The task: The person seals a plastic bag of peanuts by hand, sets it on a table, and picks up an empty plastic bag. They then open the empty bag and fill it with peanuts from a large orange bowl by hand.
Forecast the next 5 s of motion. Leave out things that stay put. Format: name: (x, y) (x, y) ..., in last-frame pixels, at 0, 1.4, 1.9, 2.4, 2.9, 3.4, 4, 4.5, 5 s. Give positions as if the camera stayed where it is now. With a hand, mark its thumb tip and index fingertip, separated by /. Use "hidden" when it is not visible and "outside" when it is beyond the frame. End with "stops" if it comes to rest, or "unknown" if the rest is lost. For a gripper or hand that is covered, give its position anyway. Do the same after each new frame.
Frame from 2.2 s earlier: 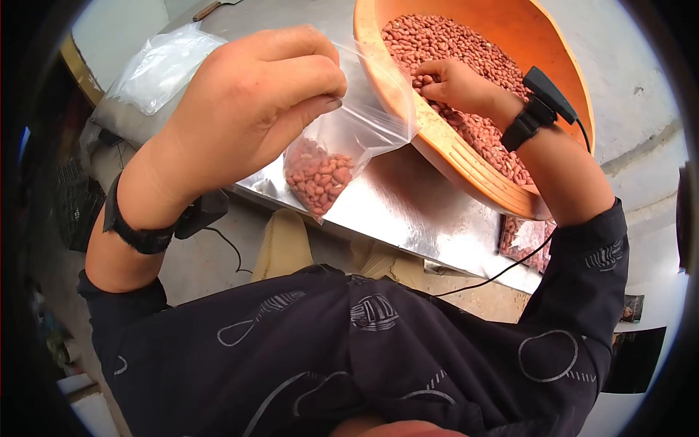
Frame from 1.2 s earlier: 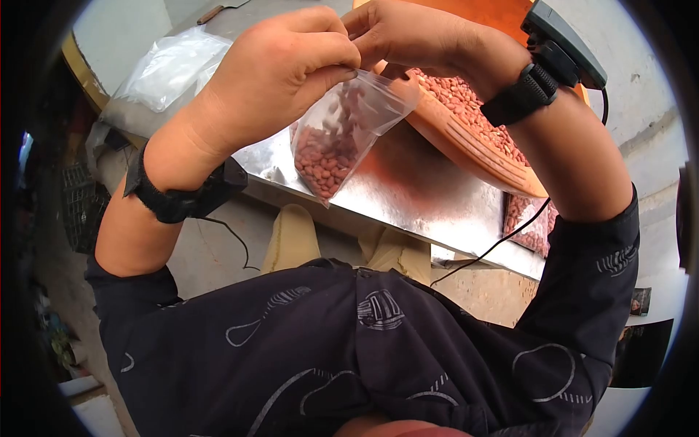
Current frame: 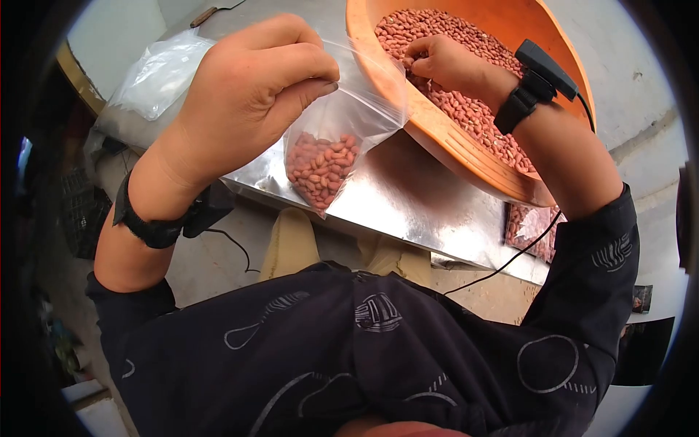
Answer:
clear zip bag of peanuts: (335, 133) (330, 133) (331, 134) (334, 142) (330, 142) (333, 125) (333, 127) (331, 138) (330, 147)
right hand: (408, 66)/(405, 67) (447, 109)/(450, 86) (405, 54)/(410, 56) (357, 36)/(365, 39) (392, 26)/(387, 28) (493, 153)/(491, 131) (414, 58)/(415, 53) (363, 32)/(367, 26) (365, 54)/(361, 56)

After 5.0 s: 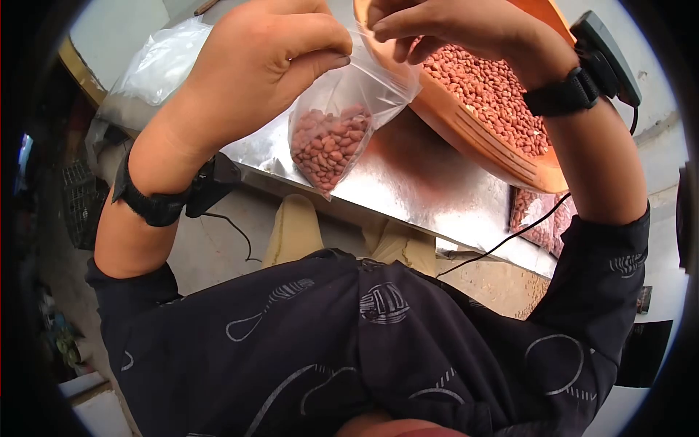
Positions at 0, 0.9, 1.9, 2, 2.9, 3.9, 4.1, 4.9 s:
clear zip bag of peanuts: (342, 117) (342, 85) (333, 108) (333, 111) (305, 109) (330, 74) (325, 77) (324, 98)
left hand: (334, 55)/(342, 46) (325, 56)/(333, 43) (327, 54)/(335, 42) (321, 53)/(329, 42) (268, 56)/(261, 49) (286, 63)/(294, 50) (293, 59)/(303, 45) (306, 54)/(314, 43)
right hand: (377, 31)/(373, 34) (406, 59)/(406, 44) (330, 56)/(328, 53) (329, 69)/(317, 54) (346, 31)/(352, 27) (439, 101)/(435, 65) (411, 70)/(410, 39) outside

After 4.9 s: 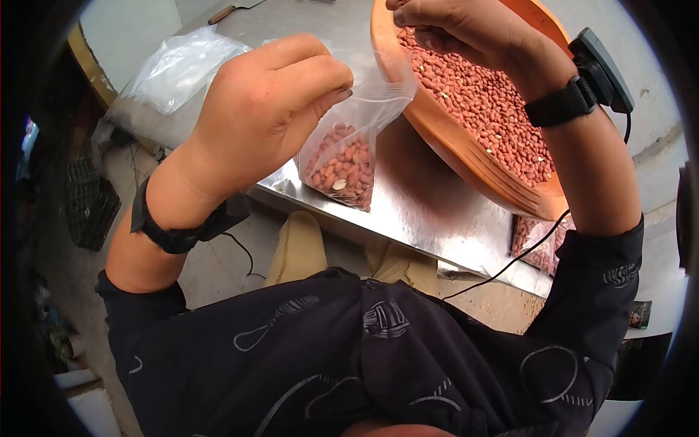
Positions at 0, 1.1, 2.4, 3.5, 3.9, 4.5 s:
clear zip bag of peanuts: (349, 137) (348, 131) (343, 135) (340, 116) (345, 114) (345, 114)
left hand: (331, 89)/(341, 80) (309, 108)/(339, 79) (289, 65)/(305, 60) (282, 25)/(309, 19) (283, 53)/(331, 37) (269, 172)/(269, 153)
right hand: (391, 17)/(397, 11) (434, 104)/(436, 67) (344, 72)/(344, 72) (401, 81)/(403, 79) (452, 68)/(446, 55) (431, 102)/(419, 90)

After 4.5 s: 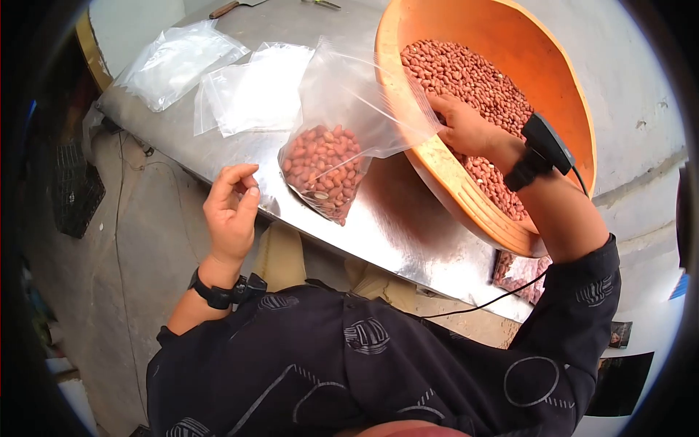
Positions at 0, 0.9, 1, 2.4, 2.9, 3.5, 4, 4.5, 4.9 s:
left hand: (255, 190)/(256, 170) (298, 180)/(276, 132) (297, 180)/(275, 133) (301, 177)/(285, 137) (296, 179)/(283, 138) (294, 180)/(283, 136) (298, 183)/(286, 138) stops
right hand: (429, 126)/(419, 112) (350, 96)/(348, 93) (347, 100)/(345, 95) (398, 88)/(392, 78) (439, 80)/(436, 80) (352, 82)/(347, 80) (430, 78)/(427, 59) (421, 120)/(413, 114) (467, 151)/(467, 152)

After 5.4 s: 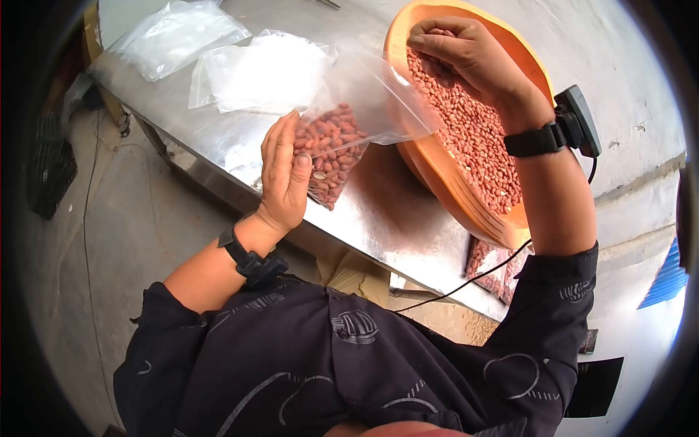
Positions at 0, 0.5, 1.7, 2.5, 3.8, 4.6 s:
right hand: (410, 36)/(410, 49) (378, 72)/(365, 72) (427, 97)/(427, 99) (375, 72)/(358, 66) (433, 100)/(432, 101) (390, 59)/(380, 58)

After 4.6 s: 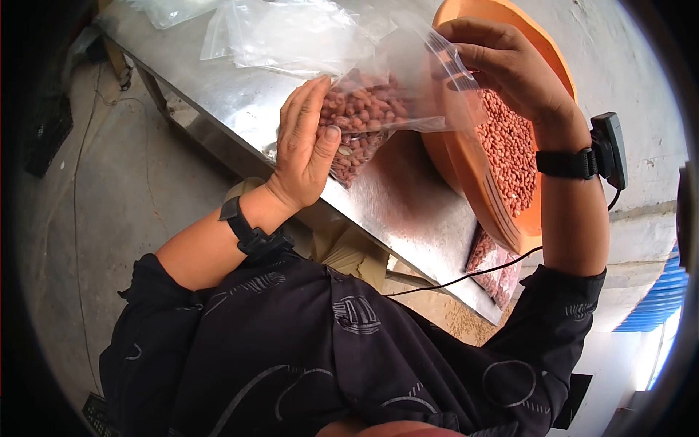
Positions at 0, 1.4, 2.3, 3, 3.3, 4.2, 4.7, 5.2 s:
clear zip bag of peanuts: (380, 98) hidden (383, 96) (386, 98) (381, 101) (383, 101) (420, 188) (434, 353)
right hand: (453, 42)/(439, 38) (493, 40)/(483, 43) (456, 127)/(450, 125) (485, 61)/(488, 69) (428, 39)/(416, 43) (458, 123)/(463, 118) (518, 215)/(513, 214) (468, 357)/(475, 355)

